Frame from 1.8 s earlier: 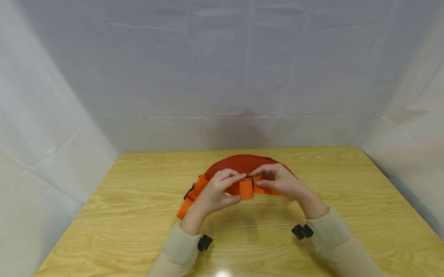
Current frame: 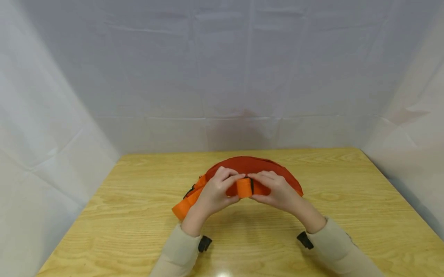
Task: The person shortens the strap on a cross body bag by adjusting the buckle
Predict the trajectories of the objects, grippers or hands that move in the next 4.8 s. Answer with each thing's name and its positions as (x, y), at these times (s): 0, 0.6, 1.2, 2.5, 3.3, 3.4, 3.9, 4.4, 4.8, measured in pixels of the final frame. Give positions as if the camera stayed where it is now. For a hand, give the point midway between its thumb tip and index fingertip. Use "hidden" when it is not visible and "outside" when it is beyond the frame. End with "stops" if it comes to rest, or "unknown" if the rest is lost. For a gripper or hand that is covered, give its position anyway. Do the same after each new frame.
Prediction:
left hand: (237, 184) (233, 184) (219, 187) (220, 187) (240, 186) stops

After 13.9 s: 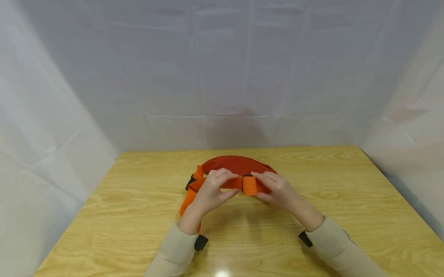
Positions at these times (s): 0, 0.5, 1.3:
left hand: (234, 183) (227, 179) (210, 179)

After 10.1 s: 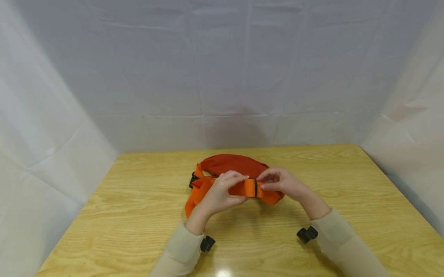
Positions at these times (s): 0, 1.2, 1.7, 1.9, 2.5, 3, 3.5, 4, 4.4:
left hand: (242, 187) (245, 189) (244, 188) (243, 188) (244, 187) (240, 187) (238, 188) (235, 184) (227, 184)

